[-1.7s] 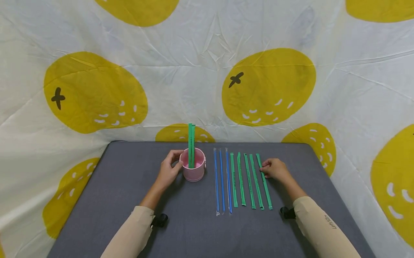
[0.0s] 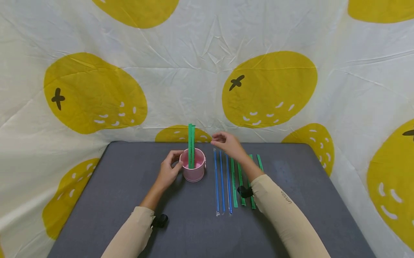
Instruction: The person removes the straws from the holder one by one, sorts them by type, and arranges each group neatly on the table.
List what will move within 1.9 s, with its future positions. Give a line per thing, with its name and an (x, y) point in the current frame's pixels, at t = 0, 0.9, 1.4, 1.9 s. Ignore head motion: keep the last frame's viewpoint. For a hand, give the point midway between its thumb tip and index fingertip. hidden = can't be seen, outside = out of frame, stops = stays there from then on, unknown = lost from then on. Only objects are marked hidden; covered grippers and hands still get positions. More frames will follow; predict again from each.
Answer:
green wrapped straw: (193, 147) (193, 147) (196, 145) (205, 133)
right hand: (216, 140) (196, 140) (199, 137) (210, 122)

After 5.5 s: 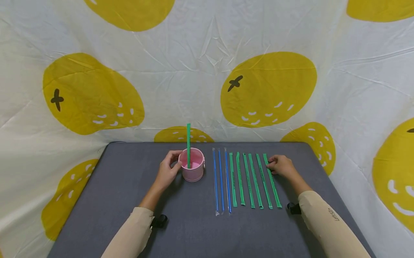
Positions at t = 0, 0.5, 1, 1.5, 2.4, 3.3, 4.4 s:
green wrapped straw: (189, 145) (189, 145) (189, 145) (189, 145) (189, 145) (189, 144) (218, 125)
right hand: (273, 164) (272, 160) (252, 145) (226, 139) (195, 137) (192, 135) (228, 110)

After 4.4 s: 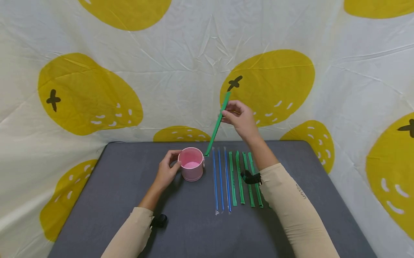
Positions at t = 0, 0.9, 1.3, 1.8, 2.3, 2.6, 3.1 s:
green wrapped straw: (217, 124) (265, 146) (277, 160) (281, 177) stops
right hand: (227, 109) (272, 129) (281, 141) (283, 158) (280, 162) stops

